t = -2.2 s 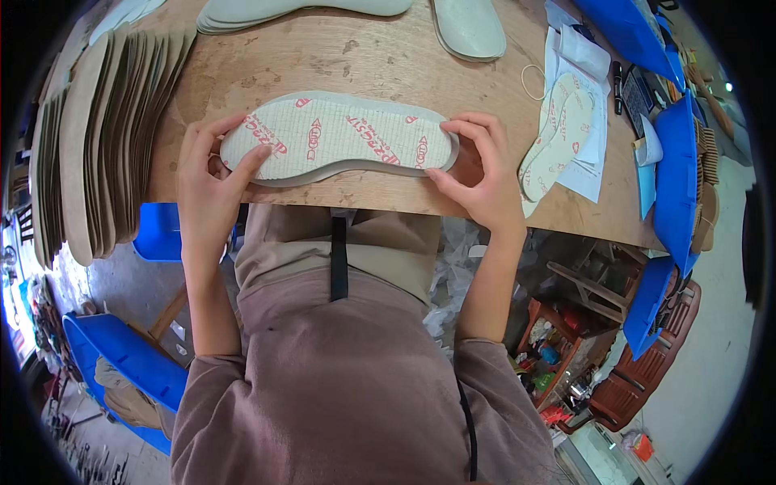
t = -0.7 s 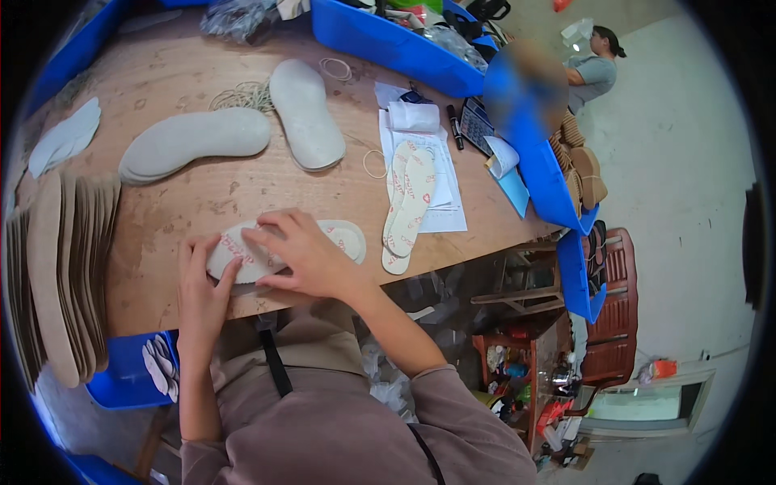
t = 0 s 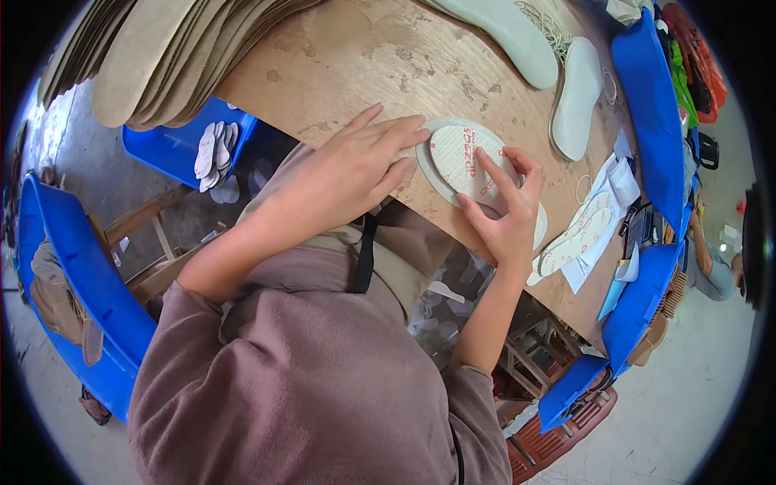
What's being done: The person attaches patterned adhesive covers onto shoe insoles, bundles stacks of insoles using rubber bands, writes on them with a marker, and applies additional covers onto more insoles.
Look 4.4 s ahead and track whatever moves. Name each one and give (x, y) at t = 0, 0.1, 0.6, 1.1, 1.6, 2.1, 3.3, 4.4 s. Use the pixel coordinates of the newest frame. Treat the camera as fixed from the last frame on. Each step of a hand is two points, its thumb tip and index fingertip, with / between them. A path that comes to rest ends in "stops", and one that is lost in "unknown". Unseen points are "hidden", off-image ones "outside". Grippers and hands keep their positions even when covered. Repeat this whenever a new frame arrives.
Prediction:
white insole cover with red print: (475, 170) (476, 171) (473, 168) (462, 181) hidden hidden hidden hidden
grey and tan insole: (475, 176) (476, 177) (477, 175) (470, 190) (480, 102) outside (171, 9) (171, 9)
left hand: (407, 165)/(421, 120) (404, 164)/(419, 121) (405, 161)/(427, 129) (383, 164)/(402, 140) (436, 181)/(427, 121) outside (450, 53)/(448, 44) (473, 61)/(464, 55)
right hand: (463, 200)/(480, 154) (464, 201)/(479, 156) (463, 200)/(478, 155) (451, 229)/(471, 162) (484, 165)/(511, 106) (473, 24)/(479, 9) (480, 28)/(484, 18) (484, 20)/(486, 17)

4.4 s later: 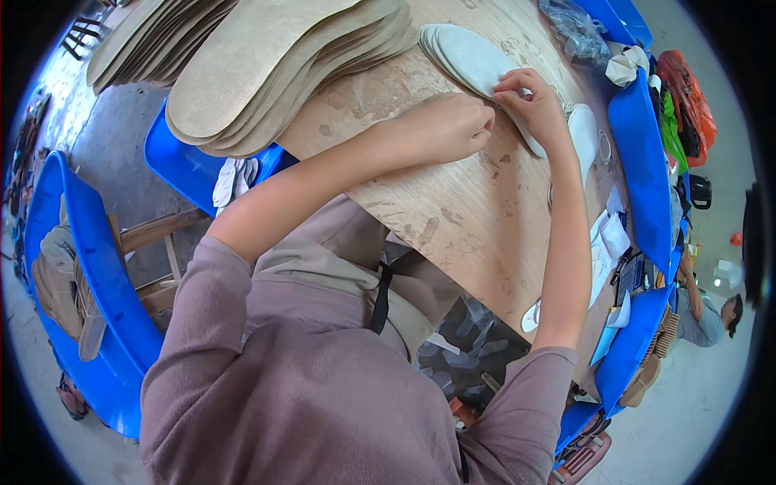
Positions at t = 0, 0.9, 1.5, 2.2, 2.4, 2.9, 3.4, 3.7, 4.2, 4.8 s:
grey and tan insole: (487, 70) (487, 70) (484, 56) (581, 110) (655, 239) (508, 245) (450, 212) stops
white insole cover with red print: (599, 261) (599, 261) (599, 261) (599, 261) (599, 261) (599, 261) (574, 280) (579, 285) (606, 286) (483, 235)
left hand: (487, 134)/(480, 127) (487, 140)/(478, 131) (464, 98)/(467, 83) (454, 98)/(465, 69) (445, 83)/(445, 62) (463, 246)/(501, 229) (382, 250)/(420, 212) (390, 255)/(427, 216) (427, 277)/(438, 219) (407, 191)/(405, 177)
right hand: (498, 94)/(500, 90) (501, 98)/(503, 89) (473, 75)/(492, 72) (623, 128)/(620, 115) (670, 285)/(672, 272) (549, 285)/(554, 272) (557, 282)/(561, 300) (565, 289)/(572, 305) (575, 322)/(593, 311) (493, 294)/(526, 265)

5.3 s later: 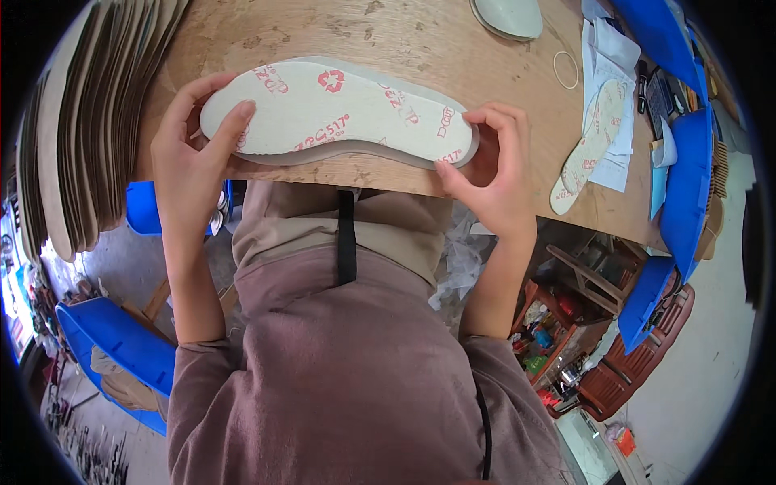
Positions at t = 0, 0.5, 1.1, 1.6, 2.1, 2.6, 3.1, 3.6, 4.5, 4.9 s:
grey and tan insole: (342, 145) (342, 145) (368, 135) (374, 117) (383, 116) (398, 112) (212, 125) (90, 111) (50, 133) (50, 133)
white insole cover with red print: (339, 109) (344, 110) (274, 128) (260, 143) (271, 141) (319, 143) hidden hidden hidden hidden
grey and tan insole: outside outside outside outside outside outside outside outside (545, 66) (434, 117)
left hand: (248, 104)/(232, 79) (254, 101)/(239, 79) (295, 119)/(272, 71) (281, 130)/(284, 99) (283, 135)/(286, 102) (297, 138)/(306, 97) (139, 159)/(147, 72) unknown
right hand: (442, 162)/(469, 117) (447, 158)/(466, 115) (404, 136)/(397, 80) (410, 147)/(395, 95) (410, 150)/(396, 100) (400, 177)/(386, 89) (265, 101)/(261, 96) outside (511, 134)/(521, 109) (596, 149)/(605, 157)

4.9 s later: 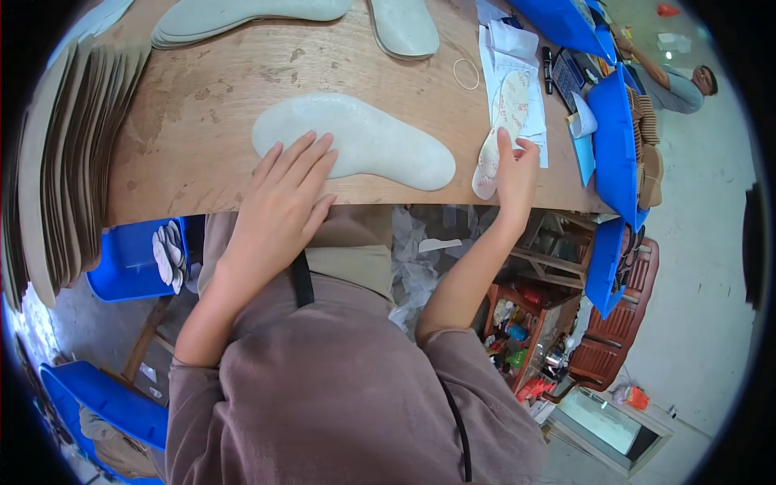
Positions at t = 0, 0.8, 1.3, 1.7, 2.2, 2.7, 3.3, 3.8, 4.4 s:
grey and tan insole: (352, 139) (335, 144) (335, 144) (335, 144) (335, 144) (335, 144) (335, 144) (335, 144) (358, 163)
white insole cover with red print: (503, 127) (504, 117) (509, 109) (599, 116) (322, 147) (341, 149) (342, 142) (349, 151) (355, 158)
white insole cover with red print: hidden hidden (491, 131) (489, 116) stops
right hand: (504, 132)/(516, 138) (485, 162)/(496, 145) (514, 149)/(512, 139) (641, 190)/(627, 172) (448, 197)/(449, 153) (425, 192)/(439, 154) (419, 185)/(436, 150) (355, 191)/(358, 119) (366, 190)/(349, 138)

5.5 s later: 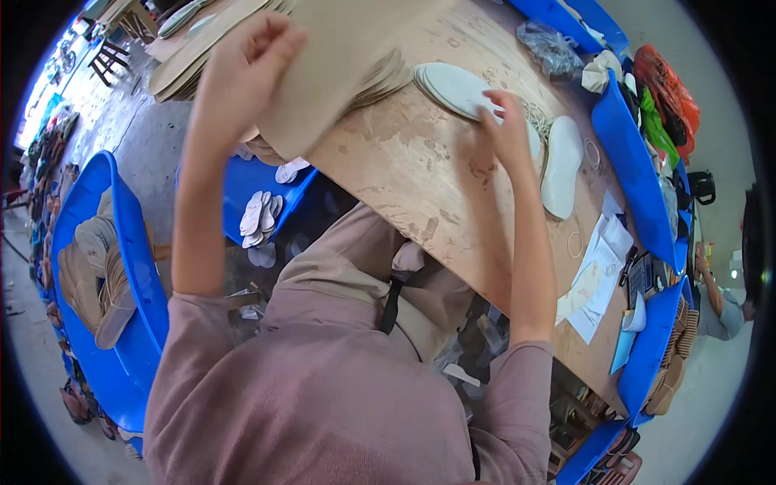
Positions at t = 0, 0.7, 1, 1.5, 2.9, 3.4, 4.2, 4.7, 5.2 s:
grey and tan insole: (473, 95) (473, 95) (473, 95) (467, 91) (480, 85) (480, 84) (486, 83) (449, 73) (616, 185)
left hand: (302, 36)/(302, 42) (336, 99)/(343, 77) (469, 173)/(469, 160) (458, 142)/(457, 134) (479, 98)/(479, 103) (476, 96)/(475, 98) (464, 107)/(457, 106) (457, 119)/(464, 96) (441, 102)/(442, 78)
right hand: (482, 105)/(487, 94) (477, 115)/(478, 108) (479, 109)/(480, 105) (479, 110)/(480, 107) (485, 99)/(486, 97) (480, 102)/(482, 100) (499, 97)/(504, 93) (465, 83)/(472, 84) (652, 197)/(646, 185)

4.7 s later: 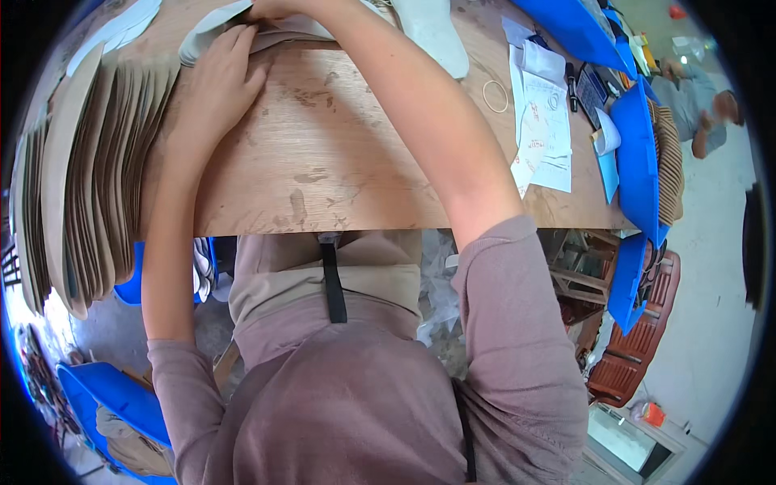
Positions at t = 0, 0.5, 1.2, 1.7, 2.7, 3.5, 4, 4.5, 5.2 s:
grey and tan insole: (236, 15) (511, 8) (396, 141) (393, 136) (343, 148) (364, 200) stops
white insole cover with red print: (530, 145) (530, 145) (522, 158) (548, 162) (431, 118) (428, 177) (364, 164) (364, 162) (354, 164)
left hand: (258, 59)/(249, 30) (236, 53)/(221, 30) (361, 190)/(371, 163) (330, 132)/(338, 103) (264, 166)/(264, 159) (318, 196)/(320, 167) (287, 161)/(285, 148) (278, 157)/(271, 138) (319, 152)/(311, 135)
right hand: (253, 12)/(266, 6) (567, 7)/outside (526, 161)/(538, 165) (539, 185)/(555, 173) (426, 119)/(388, 116) (462, 210)/(478, 142) (448, 208)/(463, 160) (438, 203)/(450, 162) (387, 210)/(387, 143)

